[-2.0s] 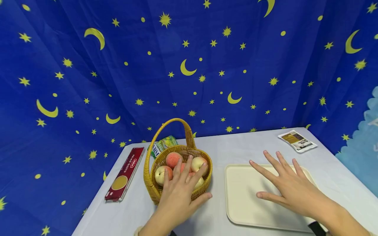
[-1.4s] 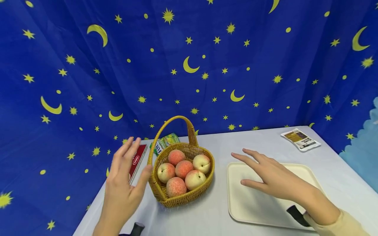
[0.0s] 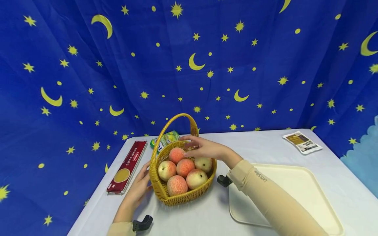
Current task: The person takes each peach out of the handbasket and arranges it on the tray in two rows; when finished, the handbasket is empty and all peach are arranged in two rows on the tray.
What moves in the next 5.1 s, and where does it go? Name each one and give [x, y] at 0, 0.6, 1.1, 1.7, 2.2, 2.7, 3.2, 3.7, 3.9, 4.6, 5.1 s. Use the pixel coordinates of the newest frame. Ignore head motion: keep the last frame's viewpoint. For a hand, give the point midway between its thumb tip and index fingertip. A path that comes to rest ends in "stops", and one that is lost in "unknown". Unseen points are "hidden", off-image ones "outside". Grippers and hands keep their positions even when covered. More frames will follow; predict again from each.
pale yellow peach with red blush: [167, 170] [167, 170] [167, 170] [167, 172] [166, 172] [167, 167] [169, 160] [183, 153] [192, 151] [225, 153] [237, 161]
right hand: [180, 147] [163, 158] [164, 167] [162, 171] [161, 172] [162, 167] [165, 159] [179, 151] [188, 149] [223, 151] [237, 159]

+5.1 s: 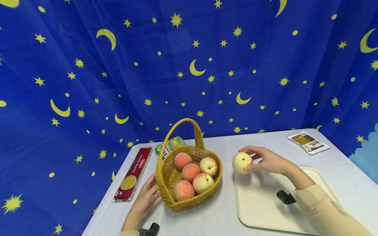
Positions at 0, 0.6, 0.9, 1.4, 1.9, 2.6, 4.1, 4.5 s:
pale yellow peach with red blush: [242, 163] [249, 171] [249, 172] [248, 172] [242, 169] [243, 167] hidden [242, 166]
right hand: [241, 161] [247, 168] [247, 169] [247, 169] [245, 168] [245, 166] [191, 148] [179, 149]

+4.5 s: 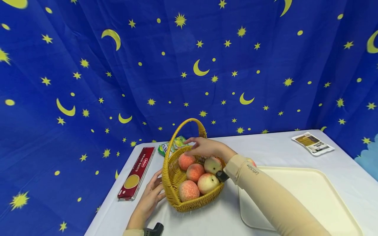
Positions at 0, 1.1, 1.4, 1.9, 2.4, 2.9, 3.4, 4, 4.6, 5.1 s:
pinkish-red peach: [187, 161] [187, 161] [185, 162] [184, 160] [186, 154] [188, 150] [203, 149] [233, 147] [262, 156] [271, 164]
right hand: [182, 149] [181, 157] [181, 159] [180, 156] [182, 151] [185, 145] [202, 146] [234, 144] [263, 152] [272, 159]

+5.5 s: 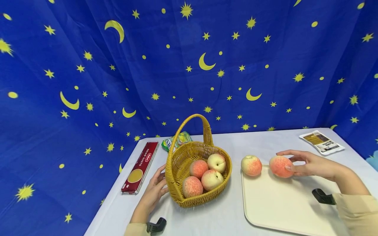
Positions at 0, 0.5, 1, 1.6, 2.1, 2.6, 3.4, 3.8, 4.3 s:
right hand: [281, 162] [282, 164] [282, 163] [281, 164] [282, 165] [287, 165] [275, 147] [247, 144] [212, 150]

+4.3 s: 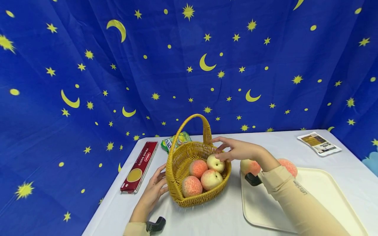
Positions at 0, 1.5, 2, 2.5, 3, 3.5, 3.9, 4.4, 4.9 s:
yellow and red peach: [198, 168] [195, 166] [194, 159] [192, 158] [192, 157] [192, 158] [193, 157] [195, 154] [200, 150]
right hand: [212, 150] [187, 155] [185, 155] [186, 158] [185, 158] [185, 160] [186, 157] [189, 153] [195, 150]

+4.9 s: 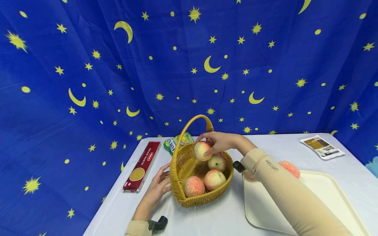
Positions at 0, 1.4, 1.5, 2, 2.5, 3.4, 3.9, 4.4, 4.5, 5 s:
yellow and red peach: [203, 151] [261, 140] [266, 140] [301, 144] [314, 158] [314, 175] [313, 177] [312, 178] [313, 179] [324, 177]
right hand: [198, 150] [260, 140] [267, 139] [303, 143] [317, 156] [316, 171] [316, 173] [312, 174] [312, 174] [321, 173]

